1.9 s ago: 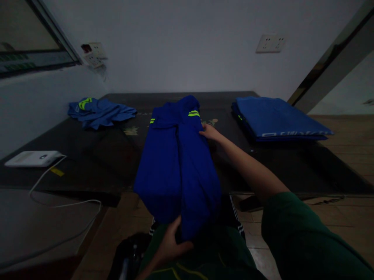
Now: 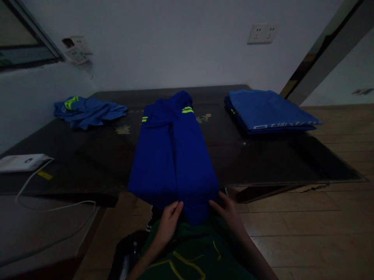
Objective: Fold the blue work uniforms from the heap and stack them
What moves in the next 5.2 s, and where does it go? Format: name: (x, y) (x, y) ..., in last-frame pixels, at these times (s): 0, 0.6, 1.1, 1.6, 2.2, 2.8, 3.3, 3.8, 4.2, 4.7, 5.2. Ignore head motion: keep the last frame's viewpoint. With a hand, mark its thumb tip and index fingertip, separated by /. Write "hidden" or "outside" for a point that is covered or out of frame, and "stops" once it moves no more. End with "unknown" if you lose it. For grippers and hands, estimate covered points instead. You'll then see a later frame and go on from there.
dark blue work shirt with neon stripes: (174, 154) (173, 159) (171, 151) (172, 139) (170, 139) (172, 144) (172, 147) (169, 141) stops
right hand: (209, 200)/(208, 194) (203, 201)/(202, 196) (225, 168)/(222, 174) (189, 98)/(189, 97) (182, 102)/(184, 105) (187, 115)/(189, 114) (178, 121)/(177, 118) (176, 124)/(173, 120) (175, 130)/(173, 125) (176, 124)/(174, 120) (177, 123)/(173, 127)

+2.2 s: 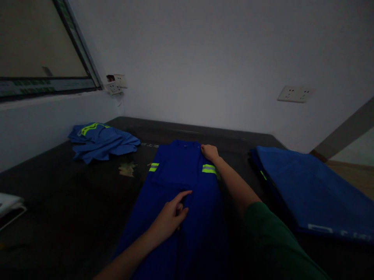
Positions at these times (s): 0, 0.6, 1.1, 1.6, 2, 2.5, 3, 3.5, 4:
dark blue work shirt with neon stripes: (178, 199) (180, 211) (179, 216) (177, 215) (178, 212) (178, 213) (176, 217) (176, 214) (178, 212)
left hand: (189, 208)/(191, 192) (165, 183)/(169, 178) (170, 161)/(169, 165) (161, 164)/(156, 144) (166, 171)/(168, 161) (178, 192)/(182, 178) (174, 194)/(176, 190) (177, 208)/(181, 205) (184, 215)/(189, 203)
right hand: (201, 148)/(202, 150) (205, 170)/(207, 166) (194, 185)/(193, 178) (191, 191)/(189, 183) (188, 196)/(187, 187) (191, 190)/(190, 184) (193, 191)/(187, 194) (182, 192)/(179, 192) (186, 180)/(185, 180)

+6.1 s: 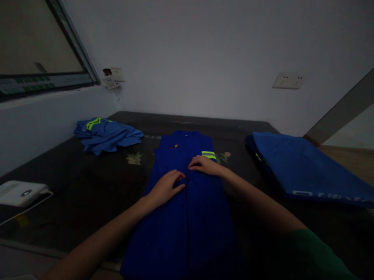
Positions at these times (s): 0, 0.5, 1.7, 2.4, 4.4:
dark blue work shirt with neon stripes: (185, 189) (184, 191) (184, 188) (185, 186) (185, 179)
left hand: (184, 184)/(186, 179) (183, 190)/(189, 184) (197, 198)/(196, 177) (194, 201)/(200, 180) (189, 192)/(197, 182)
right hand: (190, 167)/(189, 167) (189, 174)/(190, 172) (195, 157)/(197, 149) (200, 151)/(200, 143) (203, 132)/(207, 135)

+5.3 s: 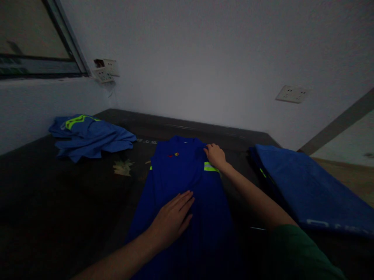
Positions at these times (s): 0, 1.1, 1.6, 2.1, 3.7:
dark blue work shirt with neon stripes: (182, 198) (184, 217) (185, 230) (184, 244) (186, 277)
left hand: (189, 215)/(196, 200) (185, 213)/(188, 208) outside/(199, 265) outside outside
right hand: (205, 149)/(207, 148) (186, 185)/(187, 182) (187, 187)/(186, 183) (183, 188)/(184, 185) (193, 253)/(188, 236)

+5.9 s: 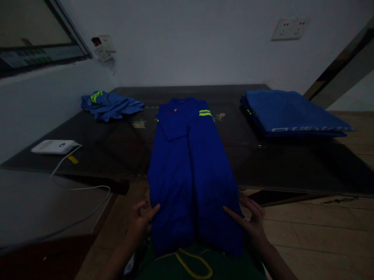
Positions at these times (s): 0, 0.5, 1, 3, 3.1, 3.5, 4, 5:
dark blue work shirt with neon stripes: (188, 159) (193, 153) (225, 111) (189, 138) stops

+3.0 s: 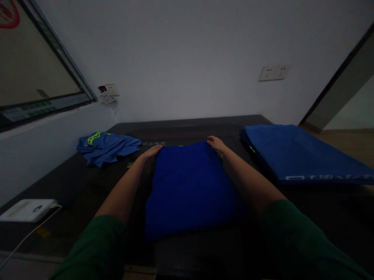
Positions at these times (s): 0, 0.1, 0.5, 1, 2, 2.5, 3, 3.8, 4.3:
right hand: (208, 142)/(207, 139) (205, 142)/(204, 142) (200, 143)/(203, 147) (199, 145)/(207, 148) (204, 144)/(206, 140) (195, 158)/(196, 150) (198, 152)/(204, 146) (196, 181)/(193, 169) (206, 190)/(201, 177)

